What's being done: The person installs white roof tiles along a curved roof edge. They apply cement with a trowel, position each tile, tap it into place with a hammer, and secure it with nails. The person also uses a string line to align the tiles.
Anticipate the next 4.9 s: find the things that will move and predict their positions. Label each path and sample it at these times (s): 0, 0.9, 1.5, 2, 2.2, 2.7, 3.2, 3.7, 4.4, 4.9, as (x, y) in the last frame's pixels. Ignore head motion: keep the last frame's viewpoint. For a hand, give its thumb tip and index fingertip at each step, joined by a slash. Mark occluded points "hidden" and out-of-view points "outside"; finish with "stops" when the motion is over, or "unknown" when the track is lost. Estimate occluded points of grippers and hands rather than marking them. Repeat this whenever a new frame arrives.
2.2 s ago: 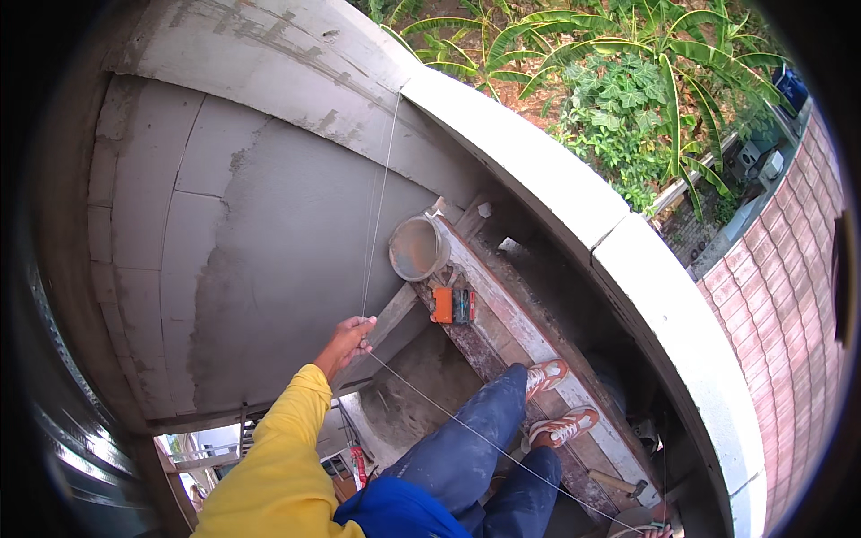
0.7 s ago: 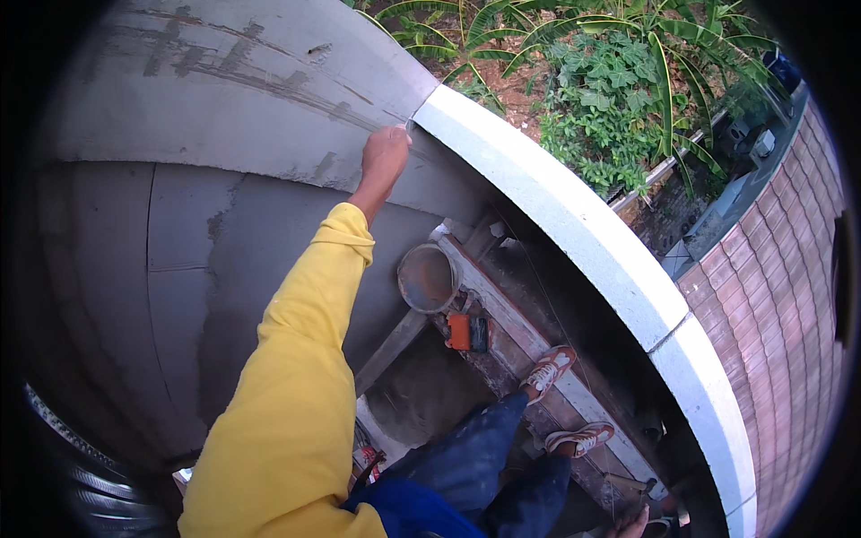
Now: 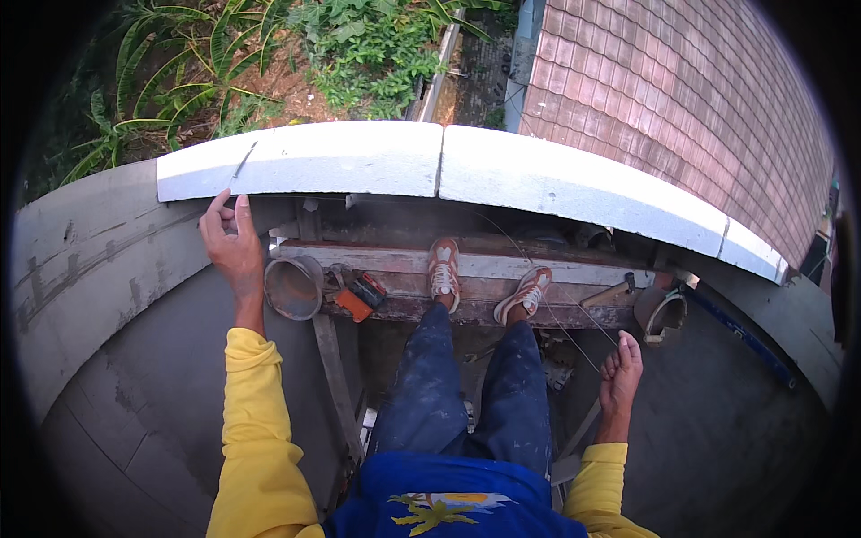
claw hammer with orange and grey handle: (334, 280) (334, 280) (334, 280) (334, 280) (334, 280) (341, 273) (360, 239) (434, 284) (597, 344) (605, 376)
white string line: (552, 309) (509, 366) (519, 352) (433, 321) (455, 343) (449, 348) (455, 301) (442, 337) hidden hidden
long steel nail: hidden hidden hidden hidden (480, 347) (473, 352) (487, 347) (418, 349) hidden hidden
left hand: (250, 200)/(238, 192) (485, 257)/(485, 257) (463, 338)/(464, 336) (471, 351)/(477, 353) (474, 356)/(478, 357) (470, 361)/(472, 362) (482, 357)/(485, 357) (422, 351)/(428, 346) (561, 337)/(563, 336) (566, 347)/(564, 342)
right hand: (624, 340)/(620, 333) (537, 434)/(534, 429) (592, 360)/(593, 353) (385, 285)/(389, 280) (353, 268)/(354, 258) (348, 260)/(352, 246) (379, 228)/(384, 218) (442, 303)/(444, 275) (608, 363)/(584, 344) (589, 370)/(591, 354)

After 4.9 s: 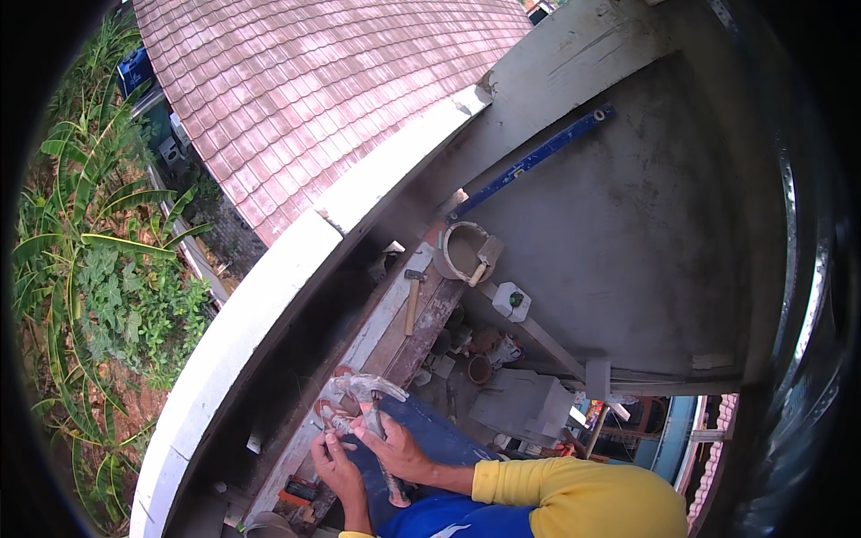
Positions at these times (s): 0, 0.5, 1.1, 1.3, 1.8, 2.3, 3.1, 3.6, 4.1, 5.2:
claw hammer with orange and grey handle: (375, 420) (401, 383) (510, 209) (542, 181) (548, 175) (545, 171) (551, 167) (552, 169) (555, 171) (552, 206)
white string line: hidden (369, 399) (485, 222) (517, 189) (520, 166) (513, 178) (521, 172) (528, 173) (531, 175) (494, 136)
long steel nail: hidden (354, 391) (472, 215) (507, 181) (524, 167) (507, 169) (517, 165) (519, 167) (517, 172) (512, 102)
left hand: (333, 437)/(336, 432) (365, 399)/(371, 389) (478, 217)/(474, 220) (511, 183)/(509, 187) (518, 150)/(514, 155) (487, 153)/(485, 158) (516, 169)/(511, 166) (527, 175)/(525, 176) (527, 177)/(524, 176) (521, 105)/(517, 104)
right hand: (359, 432)/(358, 416) (382, 404)/(385, 375) (493, 223)/(499, 220) (525, 190)/(529, 189) (531, 182)/(538, 180) (528, 177)/(535, 178) (531, 173)/(540, 174) (535, 173)/(541, 175) (538, 173)/(543, 177) (547, 208)/(545, 210)

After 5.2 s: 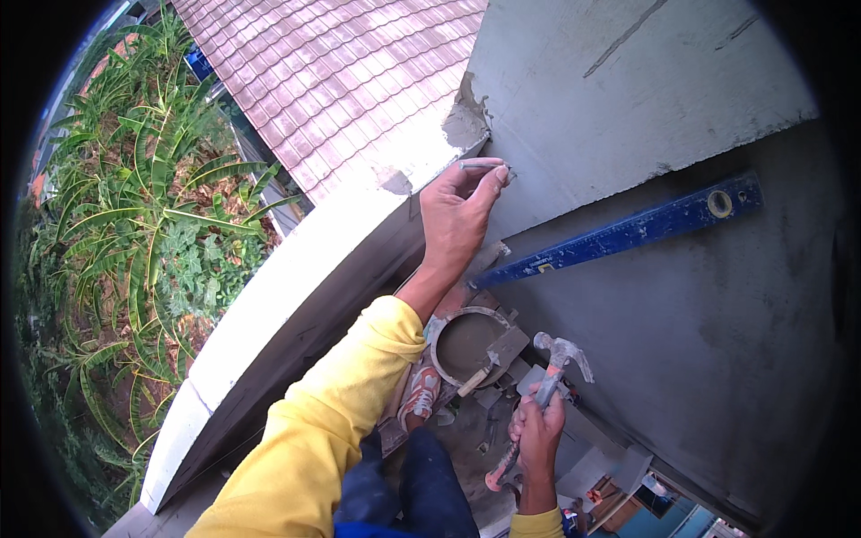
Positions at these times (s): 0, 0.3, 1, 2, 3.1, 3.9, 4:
claw hammer with orange and grey handle: (549, 382) (558, 364) (569, 313) (518, 117) (526, 116) (541, 122) (538, 128)
long steel nail: (483, 164) (508, 78) (514, 68) (527, 70) (529, 68) hidden hidden
left hand: (503, 172)/(501, 164) (526, 78)/(521, 76) (531, 68)/(523, 63) (531, 74)/(528, 67) (531, 73)/(525, 64) (528, 79)/(524, 71) (526, 80)/(523, 71)
right hand: (530, 392)/(532, 386) (547, 386)/(541, 374) (554, 345)/(554, 320) (526, 176)/(537, 123) (532, 170)/(546, 119) (541, 167)/(559, 118) (538, 176)/(557, 125)

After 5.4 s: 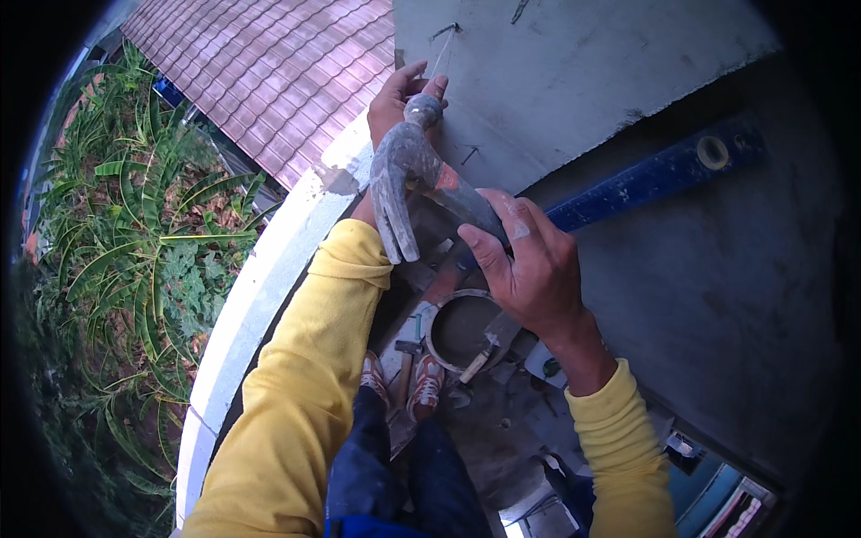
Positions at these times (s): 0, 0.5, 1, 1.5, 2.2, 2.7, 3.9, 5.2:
claw hammer with orange and grey handle: (447, 186) (450, 363) (476, 419) (373, 492) (287, 528) (235, 529) (208, 537) outside
white string line: (440, 56) (359, 167) (322, 401) (284, 487) (252, 497) (198, 521) outside outside
long steel nail: hidden hidden hidden hidden (188, 515) (204, 531) outside outside
left hand: (434, 76)/(426, 72) (337, 170)/(350, 183) (315, 437)/(308, 428) (271, 513)/(267, 511) (191, 517)/(189, 515) (204, 534)/(203, 529) outside outside
right hand: (465, 233)/(484, 194) (457, 391)/(471, 364) (477, 442)/(479, 427) (369, 503)/(375, 494) outside/(299, 534) outside/(246, 536) outside outside

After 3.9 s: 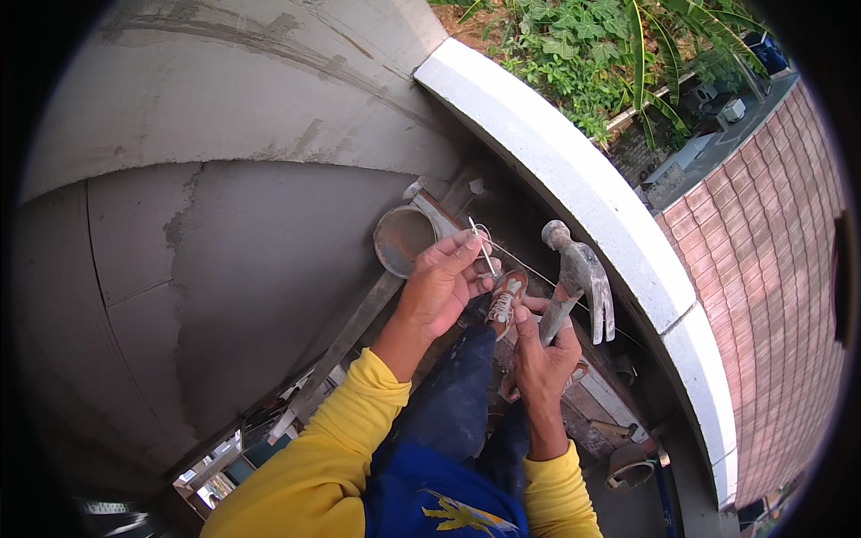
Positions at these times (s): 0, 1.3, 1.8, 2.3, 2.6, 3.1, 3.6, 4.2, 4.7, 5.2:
claw hammer with orange and grey handle: (569, 289) (488, 280) (479, 152) (460, 99) (454, 105) (498, 167) (436, 95) (447, 98) (492, 181) (447, 115)
white string line: (531, 269) (399, 56) hidden hidden hidden hidden hidden hidden hidden hidden
long steel nail: (482, 246) (385, 60) (399, 55) (412, 48) (411, 50) (414, 46) (407, 37) (409, 39) (394, 48) (406, 45)
left hand: (471, 236)/(479, 234) (351, 41)/(357, 35) (354, 36)/(362, 32) (358, 32)/(367, 29) (361, 33)/(368, 31) (359, 30)/(368, 26) (361, 24)/(365, 21) (357, 25)/(363, 23) (347, 44)/(364, 38) (352, 28)/(362, 27)
right hand: (520, 310)/(524, 306) (451, 298)/(461, 291) (434, 173)/(437, 183) (418, 113)/(422, 143) (418, 115)/(420, 139) (430, 121)/(432, 140) (419, 115)/(421, 135) (420, 115)/(422, 138) (443, 177)/(445, 201) (395, 117)/(399, 142)

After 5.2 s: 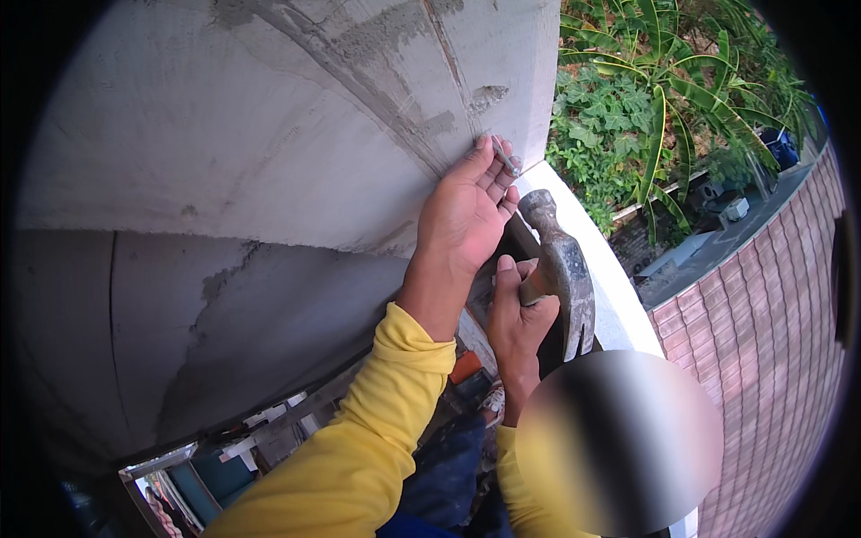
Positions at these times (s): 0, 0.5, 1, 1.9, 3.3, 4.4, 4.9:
claw hammer with orange and grey handle: (552, 273) (552, 243) (547, 382) (514, 499) (502, 509) (517, 514) (519, 526)
long steel nail: (506, 157) (511, 153) (483, 165) (483, 165) hidden hidden hidden
left hand: (485, 140)/(490, 139) (490, 137)/(496, 138) (473, 140)/(483, 139) (495, 197)/(504, 184) (445, 471)/(451, 454) (470, 463)/(474, 447) (540, 499)/(545, 487)
right hand: (503, 257)/(500, 284) (516, 248)/(513, 274) (517, 345)/(517, 359) (509, 507)/(512, 508) (498, 516)/(502, 513) (512, 522)/(516, 520) (513, 533)/(513, 531)

